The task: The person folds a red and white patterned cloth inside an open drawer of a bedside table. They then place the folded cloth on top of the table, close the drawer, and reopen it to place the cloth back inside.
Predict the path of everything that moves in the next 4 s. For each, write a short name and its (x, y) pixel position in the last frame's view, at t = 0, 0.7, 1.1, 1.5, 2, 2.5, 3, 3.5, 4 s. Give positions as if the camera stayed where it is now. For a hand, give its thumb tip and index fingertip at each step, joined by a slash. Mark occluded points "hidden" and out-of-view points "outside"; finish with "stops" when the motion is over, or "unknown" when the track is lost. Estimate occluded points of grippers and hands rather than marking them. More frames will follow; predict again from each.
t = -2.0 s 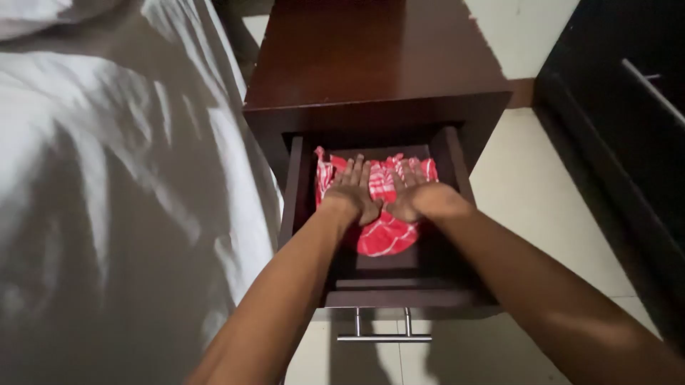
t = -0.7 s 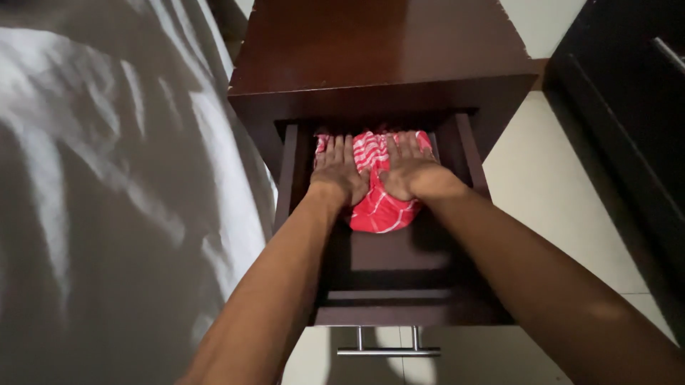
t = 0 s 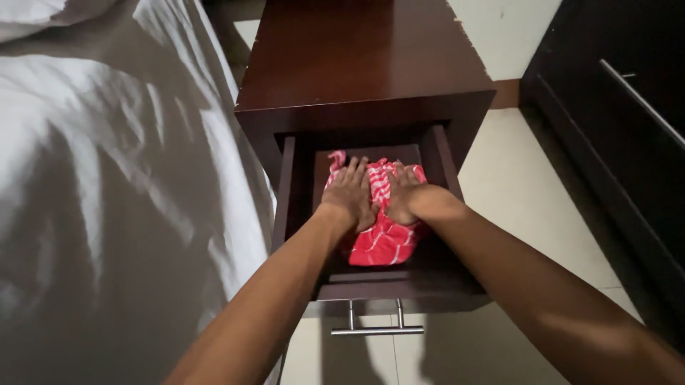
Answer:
red and white patterned cloth: (381, 211) (375, 187) (369, 197) (375, 211) (371, 190) (373, 209) (374, 229) (375, 221) (370, 197)
left hand: (378, 204)/(366, 166) (371, 180)/(330, 144) (372, 185)/(351, 148) (378, 198)/(361, 165) (372, 175)/(357, 143) (365, 208)/(358, 159) (367, 243)/(364, 192) (365, 229)/(364, 184) (360, 195)/(357, 154)
right hand: (388, 210)/(390, 168) (378, 174)/(387, 138) (365, 185)/(372, 157) (372, 199)/(380, 171) (368, 175)/(374, 149) (374, 198)/(376, 183) (375, 233)/(376, 215) (372, 217)/(376, 191) (366, 194)/(368, 185)

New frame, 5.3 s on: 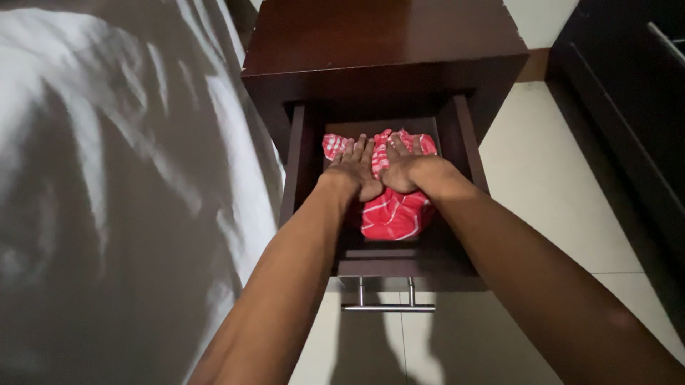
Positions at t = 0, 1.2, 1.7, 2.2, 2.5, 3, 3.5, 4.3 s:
red and white patterned cloth: (385, 187) (382, 186) (384, 164) (382, 161) (384, 171) (384, 193) (384, 209) (385, 191)
left hand: (379, 178)/(371, 138) (374, 177)/(368, 136) (376, 153)/(369, 117) (378, 146)/(366, 115) (380, 161)/(367, 125) (378, 184)/(369, 145) (373, 207)/(369, 160) (373, 186)/(368, 143)
right hand: (380, 171)/(387, 143) (378, 179)/(381, 173) (380, 149)/(386, 123) (377, 147)/(387, 117) (378, 159)/(386, 128) (378, 177)/(386, 150) (379, 197)/(383, 178) (379, 176)/(385, 149)

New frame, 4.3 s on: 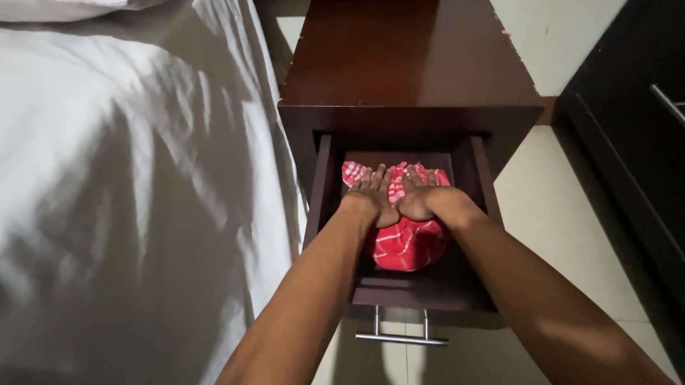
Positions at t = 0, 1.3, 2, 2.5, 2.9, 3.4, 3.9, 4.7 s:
red and white patterned cloth: (401, 216) (399, 219) (401, 228) (399, 193) (400, 188) (400, 213) (401, 232) (405, 198)
left hand: (392, 211)/(389, 170) (393, 213)/(387, 172) (388, 226)/(388, 182) (392, 185)/(388, 146) (384, 185)/(386, 142) (393, 207)/(389, 166) (391, 231)/(391, 184) (397, 190)/(396, 152)
right hand: (396, 201)/(404, 176) (396, 209)/(403, 178) (395, 217)/(403, 188) (395, 181)/(400, 163) (394, 171)/(408, 147) (397, 199)/(406, 172) (402, 224)/(396, 211) (401, 183)/(409, 159)

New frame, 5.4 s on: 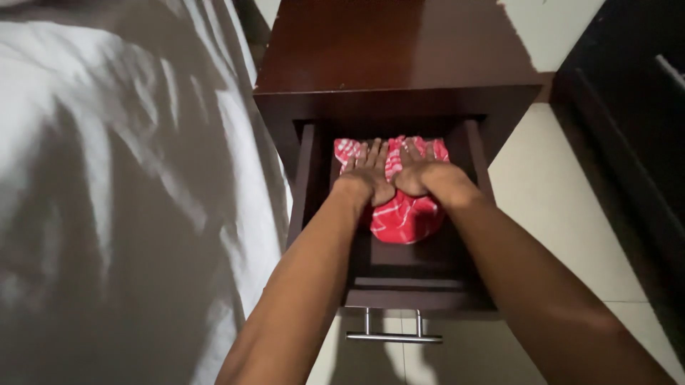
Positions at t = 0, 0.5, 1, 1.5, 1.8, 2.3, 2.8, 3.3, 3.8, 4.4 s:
red and white patterned cloth: (397, 190) (398, 221) (397, 227) (398, 195) (398, 181) (397, 196) (396, 224) (393, 222) (390, 184) (392, 194)
left hand: (388, 183)/(384, 143) (387, 219)/(387, 172) (385, 226)/(384, 179) (385, 190)/(386, 147) (392, 166)/(385, 132) (393, 186)/(382, 148) (384, 222)/(383, 174) (382, 217)/(381, 172) (381, 175)/(378, 136) (389, 183)/(378, 146)
right hand: (394, 176)/(400, 149) (394, 208)/(392, 186) (394, 219)/(390, 200) (394, 178)/(403, 153) (395, 162)/(403, 136) (393, 181)/(401, 150) (400, 212)/(391, 194) (388, 208)/(397, 175) (387, 167)/(396, 140) (390, 178)/(397, 148)

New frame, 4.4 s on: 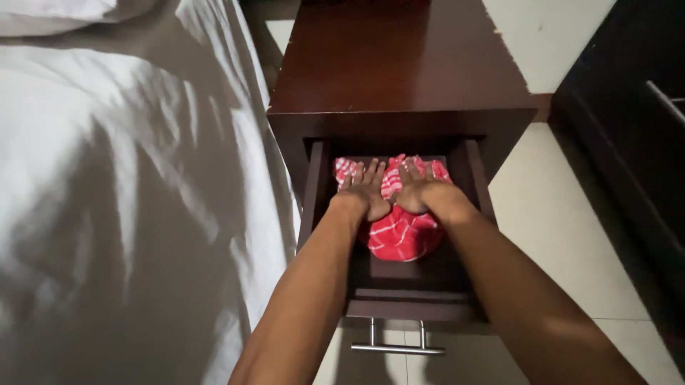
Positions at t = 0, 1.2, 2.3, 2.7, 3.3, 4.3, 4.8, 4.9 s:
red and white patterned cloth: (395, 209) (395, 218) (394, 223) (397, 244) (401, 220) (396, 218) (389, 241) (389, 240)
left hand: (392, 198)/(382, 163) (378, 211)/(378, 169) (383, 214)/(383, 176) (388, 246)/(389, 199) (381, 224)/(394, 170) (382, 209)/(384, 170) (373, 244)/(375, 193) (374, 241)/(374, 191)
right hand: (393, 194)/(400, 165) (395, 203)/(398, 171) (397, 211)/(401, 177) (402, 235)/(404, 202) (404, 206)/(410, 174) (396, 207)/(399, 179) (396, 236)/(393, 196) (390, 233)/(392, 197)

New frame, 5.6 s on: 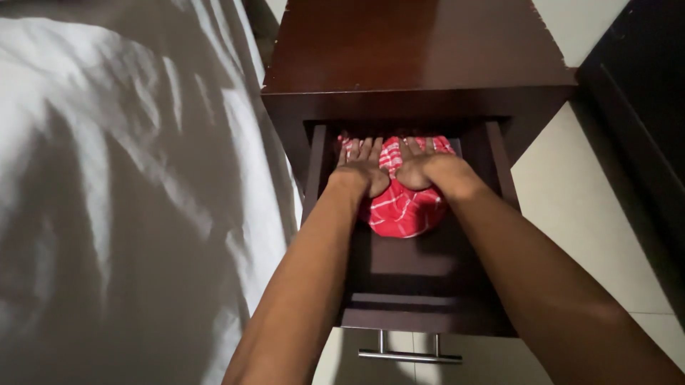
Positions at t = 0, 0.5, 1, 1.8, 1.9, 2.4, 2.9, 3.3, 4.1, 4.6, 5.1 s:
red and white patterned cloth: (396, 186) (394, 215) (396, 241) (399, 192) (398, 192) (398, 206) (398, 237) (395, 235) (402, 192) (401, 225) (397, 241)
left hand: (384, 168)/(378, 138) (383, 206)/(378, 165) (381, 246)/(386, 192) (387, 176)/(382, 142) (387, 171)/(380, 143) (385, 197)/(381, 158) (392, 236)/(383, 191) (389, 231)/(380, 186) (391, 173)/(382, 143) (390, 216)/(384, 173) (392, 244)/(381, 196)
right hand: (396, 170)/(403, 140) (395, 204)/(400, 170) (400, 240)/(404, 196) (398, 182)/(407, 146) (396, 179)/(407, 144) (397, 196)/(406, 161) (403, 234)/(408, 193) (401, 229)/(405, 187) (403, 176)/(413, 144) (407, 215)/(414, 174) (402, 243)/(409, 197)

